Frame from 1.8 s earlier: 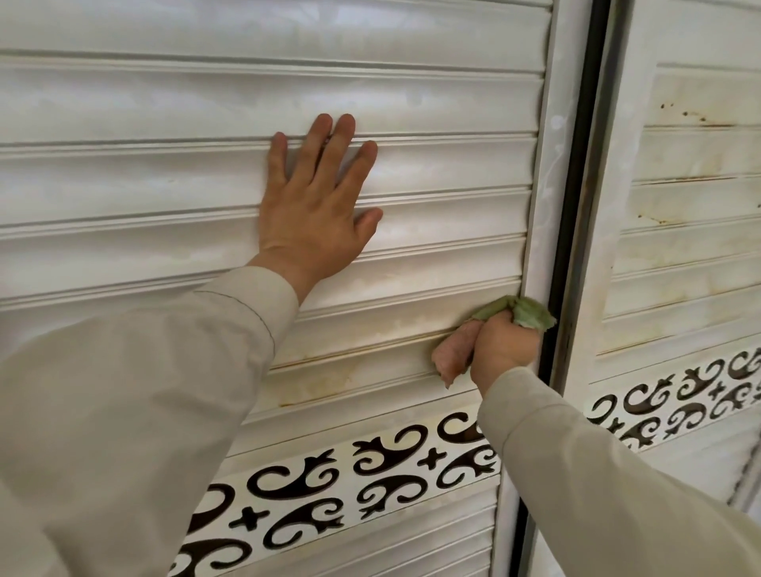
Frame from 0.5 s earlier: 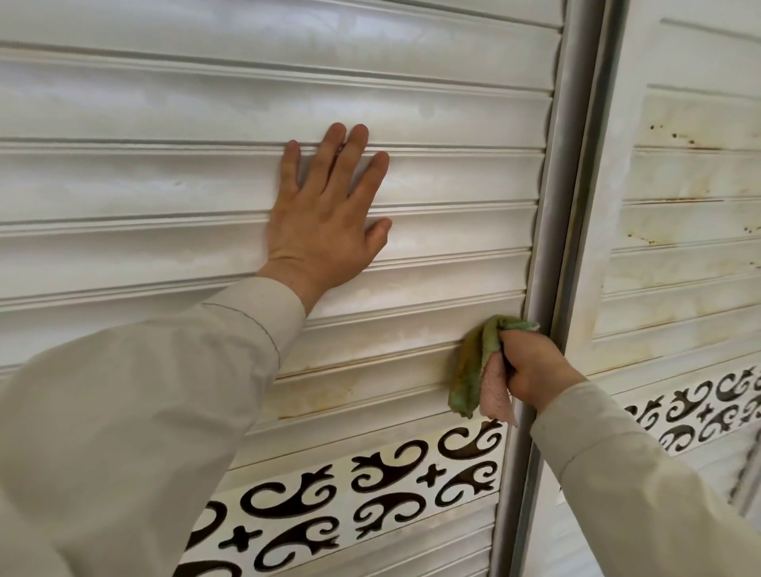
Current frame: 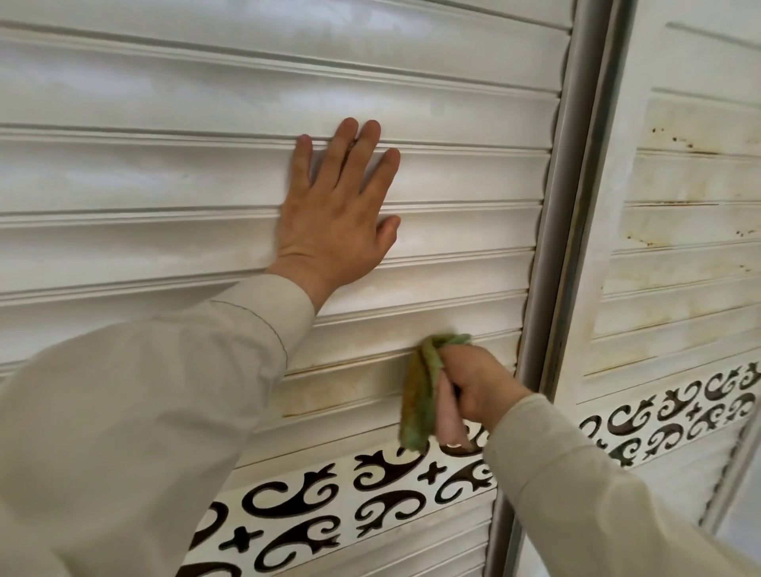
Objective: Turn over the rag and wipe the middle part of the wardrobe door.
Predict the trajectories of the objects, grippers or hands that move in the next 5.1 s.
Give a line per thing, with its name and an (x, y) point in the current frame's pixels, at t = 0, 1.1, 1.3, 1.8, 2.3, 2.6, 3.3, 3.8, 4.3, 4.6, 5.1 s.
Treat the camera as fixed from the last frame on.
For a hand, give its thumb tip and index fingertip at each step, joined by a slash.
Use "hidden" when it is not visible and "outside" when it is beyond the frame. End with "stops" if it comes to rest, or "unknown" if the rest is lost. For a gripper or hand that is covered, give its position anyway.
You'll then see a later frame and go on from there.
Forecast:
green and pink rag: (430, 387) (449, 397) (471, 406) (457, 397) (455, 386) (483, 367) (401, 404) (413, 394) (403, 393) (402, 391) (354, 409)
white louvered sliding door: (303, 292) (342, 293) (346, 292) (347, 287) (356, 287) (360, 288) (341, 289) (311, 283) (273, 284) (282, 283) (294, 279)
left hand: (392, 213)/(386, 145) (431, 239)/(441, 168) (432, 238)/(439, 168) (432, 239)/(440, 170) (431, 238)/(438, 171) (433, 238)/(439, 172) (414, 249)/(430, 200) (138, 210)/(126, 194) outside outside outside
right hand: (429, 365)/(421, 362) (457, 350)/(446, 354) (464, 347)/(464, 363) (457, 345)/(460, 348) (460, 345)/(462, 344) (505, 329)/(495, 342) (416, 346)/(422, 368) (447, 347)/(446, 359) (429, 366)/(428, 366) (422, 359)/(422, 359) (362, 376)/(359, 368)

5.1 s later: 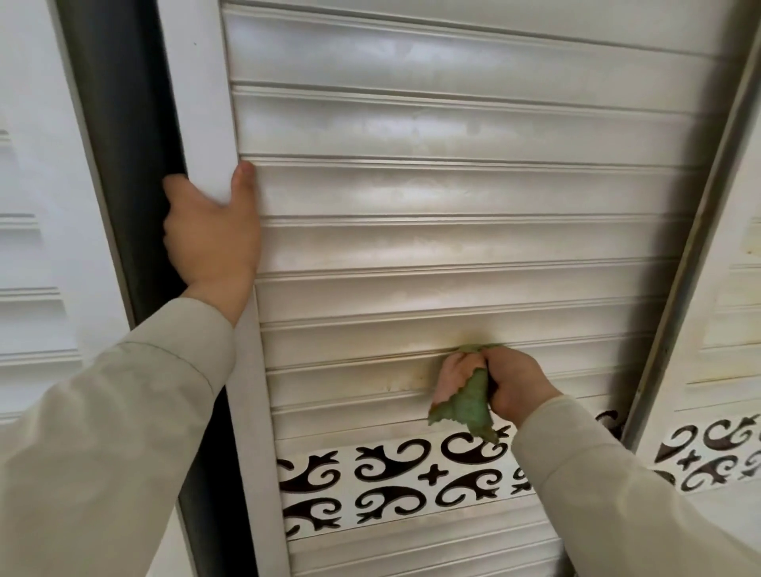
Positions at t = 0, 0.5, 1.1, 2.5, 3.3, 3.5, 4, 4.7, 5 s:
green and pink rag: (464, 389) (482, 376) (420, 376) (331, 398) (379, 405) (367, 403) (390, 418) (459, 399) (486, 393)
white louvered sliding door: (452, 274) (483, 276) (481, 275) (472, 283) stops
left hand: (244, 159)/(203, 182) (297, 164)/(255, 188) (296, 165)/(253, 186) (313, 168)/(273, 189) (306, 169)/(264, 190) (304, 170)/(262, 189) stops
right hand: (472, 361)/(466, 355) (512, 345)/(514, 347) (456, 348)/(455, 349) (345, 374)/(349, 367) (394, 370)/(398, 370) (386, 358)/(389, 357) (396, 361)/(393, 369) (469, 352)/(465, 358) (498, 346)/(493, 354)

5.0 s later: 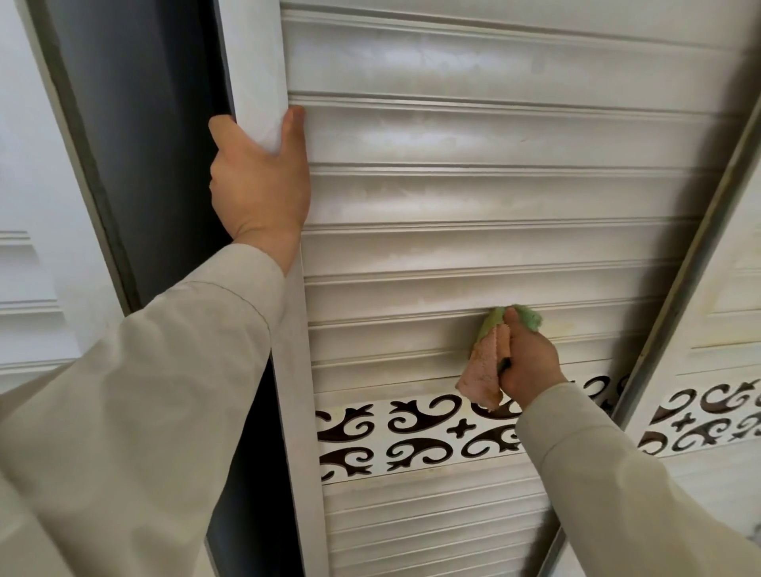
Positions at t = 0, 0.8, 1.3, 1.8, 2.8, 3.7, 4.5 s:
green and pink rag: (487, 355) (507, 348) (452, 361) (428, 347) (526, 361) (519, 373) (540, 335)
white louvered sliding door: (478, 238) (483, 233) (481, 223) (454, 220) (437, 239) (433, 233) (405, 222)
left hand: (295, 100)/(246, 124) (290, 129)/(226, 103) (469, 191)/(462, 187) (492, 210)/(476, 221) (459, 210)/(444, 225) (434, 207)/(424, 226) (480, 195)/(464, 201)
right hand: (502, 306)/(496, 316) (513, 309)/(511, 317) (463, 310)/(463, 316) (465, 317)/(463, 319) (534, 344)/(530, 350) (531, 346)/(530, 344) (595, 317)/(579, 320)

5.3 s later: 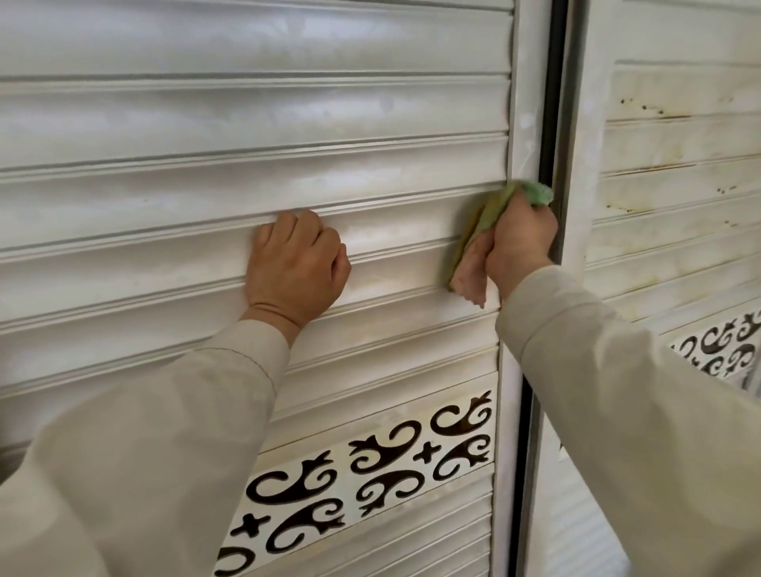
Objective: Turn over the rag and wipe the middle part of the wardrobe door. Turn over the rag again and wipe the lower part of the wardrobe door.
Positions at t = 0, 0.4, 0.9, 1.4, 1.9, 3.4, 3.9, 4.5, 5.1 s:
green and pink rag: (483, 240) (470, 316) (454, 318) (438, 321) (448, 375) (610, 224) (652, 147) (635, 165) (626, 83)
stained white louvered sliding door: (674, 250) (674, 250) (674, 250) (674, 250) (674, 250) (674, 250) (674, 250) outside outside
left hand: (329, 236)/(316, 248) (331, 237)/(318, 249) (331, 236)/(320, 249) (334, 238)/(323, 250) (342, 254)/(327, 266) (660, 110)/(665, 179) (684, 19)/(672, 51) (642, 48)/(625, 77) (701, 58)/(639, 48)
right hand: (512, 195)/(506, 194) (491, 279)/(491, 274) unknown

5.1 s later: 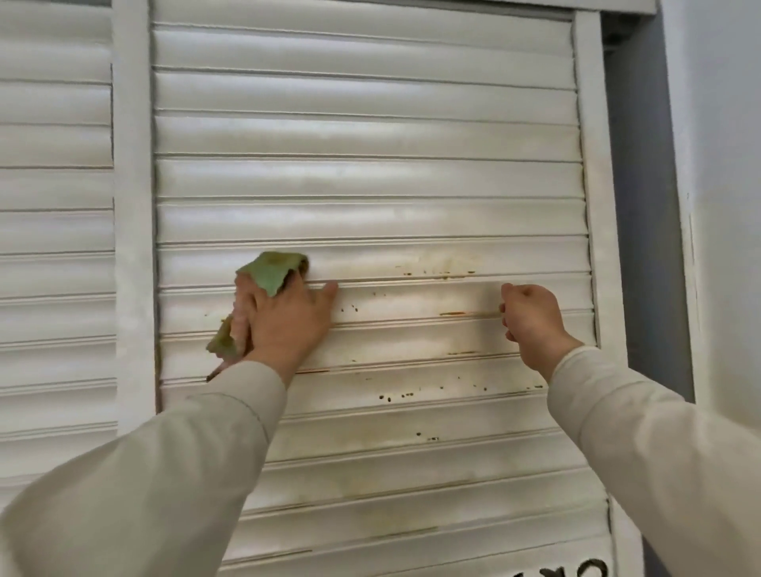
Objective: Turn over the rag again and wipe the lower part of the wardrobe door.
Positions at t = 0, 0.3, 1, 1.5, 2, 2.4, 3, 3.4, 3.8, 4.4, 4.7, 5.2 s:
green and pink rag: (253, 303) (281, 308) (224, 282) (246, 298) (370, 285) (261, 299) (347, 293) (351, 296) (444, 282) (447, 295) (424, 319) (500, 319)
stained white louvered sliding door: (380, 357) (402, 353) (396, 342) (396, 342) (396, 342) (396, 342) (396, 342) (388, 346) (380, 333) (385, 337) (396, 339) (384, 331)
left hand: (331, 283)/(301, 270) (322, 288)/(289, 267) (258, 264)/(215, 258) (233, 249)/(227, 247) (383, 265)/(375, 239) (270, 267)/(246, 258) (381, 287)/(347, 252) (388, 284)/(346, 270) (485, 293)/(457, 255) (479, 302)/(453, 262) (440, 305)/(428, 279) (502, 298)/(502, 284)
right hand: (507, 285)/(503, 298) (460, 258)/(467, 241) (424, 256)/(448, 223) (411, 255)/(438, 223) (406, 254)/(429, 223) (407, 257)/(424, 222) (478, 244)/(498, 212) (572, 256)/(596, 265) (582, 259)/(585, 274) stops

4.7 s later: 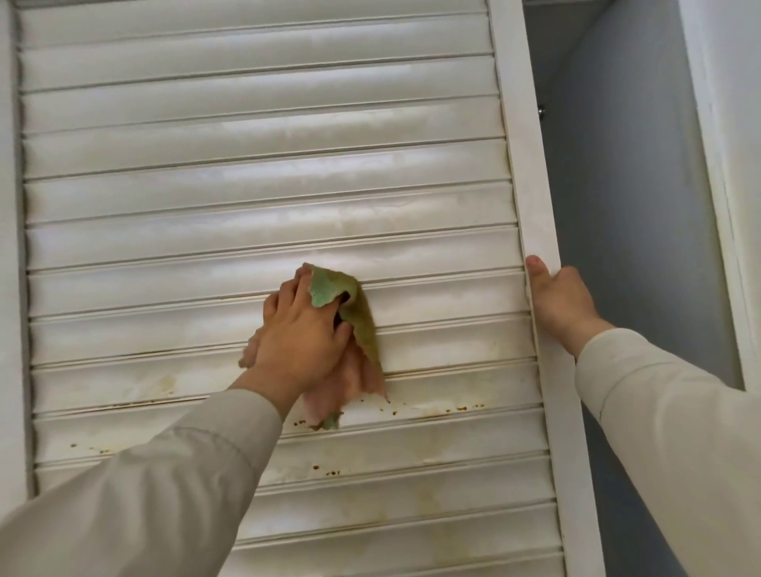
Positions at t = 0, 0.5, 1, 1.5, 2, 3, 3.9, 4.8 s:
green and pink rag: (333, 335) (425, 331) (473, 252) (509, 308) (446, 300) (426, 347) (267, 325) (92, 386)
stained white louvered sliding door: (285, 363) (275, 353) (310, 332) (301, 330) (284, 336) (285, 348) (255, 381) (255, 381)
left hand: (348, 318)/(342, 288) (424, 305)/(428, 288) (450, 224)/(444, 190) (516, 284)/(514, 245) (422, 275)/(415, 247) (404, 288)/(408, 281) (294, 297)/(287, 299) (190, 363)/(166, 351)
right hand: (536, 253)/(552, 274) (531, 257)/(547, 275) (548, 246)/(553, 266) (544, 256)/(545, 273) (539, 256)/(550, 274) (540, 257)/(553, 272) (461, 244)/(504, 231) (281, 268)/(320, 222)

